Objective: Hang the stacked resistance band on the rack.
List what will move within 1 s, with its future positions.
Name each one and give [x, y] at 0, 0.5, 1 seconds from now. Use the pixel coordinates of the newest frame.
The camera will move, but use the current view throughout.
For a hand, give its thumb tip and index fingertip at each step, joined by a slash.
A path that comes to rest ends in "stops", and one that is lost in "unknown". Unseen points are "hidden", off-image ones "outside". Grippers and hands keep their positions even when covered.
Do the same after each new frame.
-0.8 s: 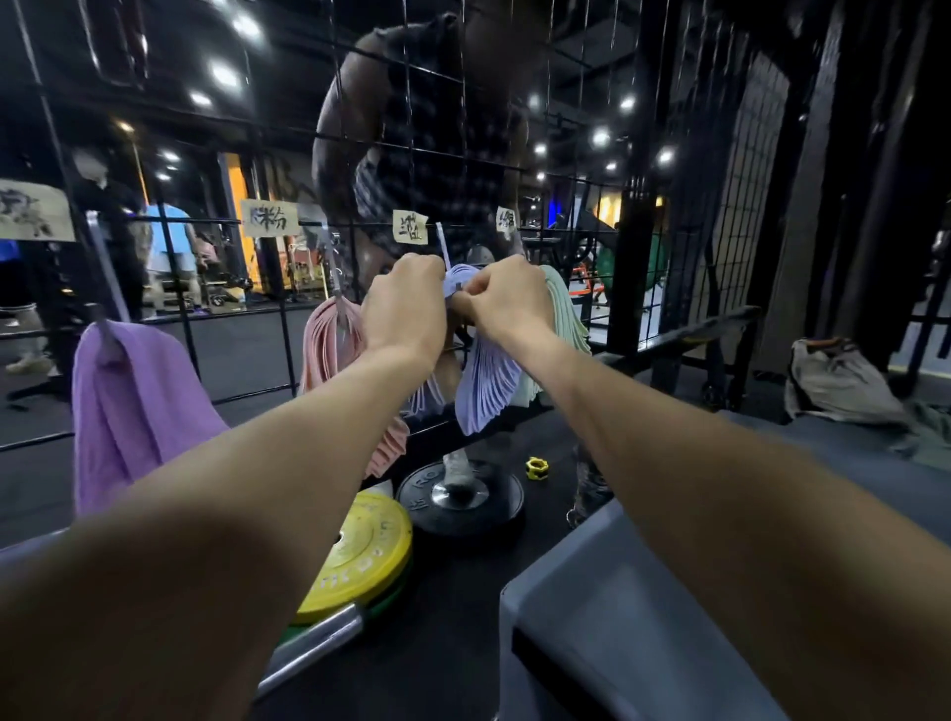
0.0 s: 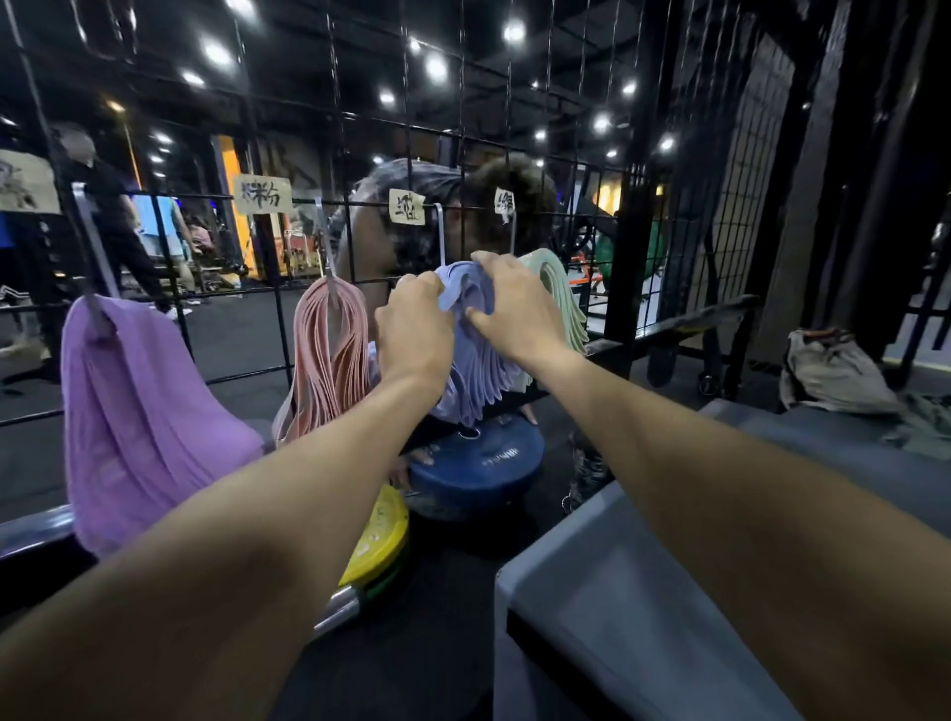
left hand: [427, 305]/[434, 297] [433, 304]/[433, 298] [453, 349]/[439, 277]
right hand: [472, 303]/[476, 258] [486, 312]/[476, 289] [475, 343]/[488, 301]

